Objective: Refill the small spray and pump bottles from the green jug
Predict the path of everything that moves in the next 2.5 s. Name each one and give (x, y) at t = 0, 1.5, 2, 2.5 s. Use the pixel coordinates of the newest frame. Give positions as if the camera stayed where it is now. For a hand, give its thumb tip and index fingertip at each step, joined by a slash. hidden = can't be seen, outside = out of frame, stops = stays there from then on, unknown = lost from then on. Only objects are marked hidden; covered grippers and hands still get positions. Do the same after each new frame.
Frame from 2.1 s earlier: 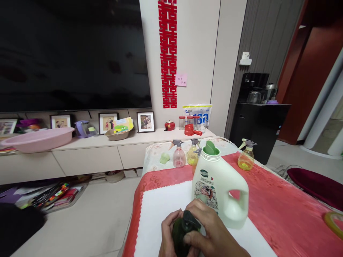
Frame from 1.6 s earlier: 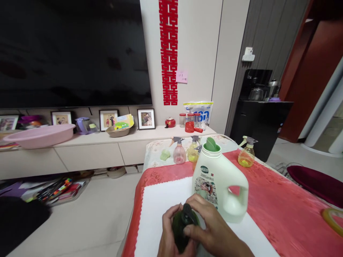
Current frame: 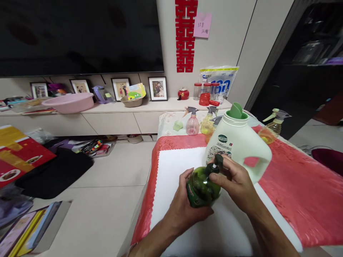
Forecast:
dark green pump bottle: (203, 187) (338, 162) (296, 149) hidden
left hand: (211, 212)/(195, 172) (191, 164)/(193, 159) (187, 164)/(191, 161) (187, 164)/(191, 161)
right hand: (208, 173)/(208, 170) (324, 161)/outside (285, 144)/(323, 141) unknown

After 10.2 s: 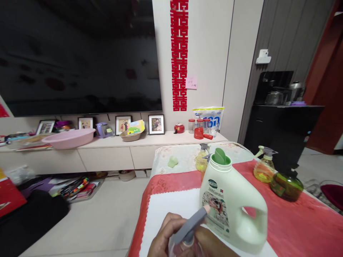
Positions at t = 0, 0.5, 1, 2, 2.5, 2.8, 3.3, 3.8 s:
pink translucent spray bottle: hidden (182, 249) (187, 247) (186, 246) (186, 238) (186, 234) (186, 226) (184, 224)
gray trigger spray head with tube: hidden (191, 226) (110, 186) (161, 200) (161, 204) stops

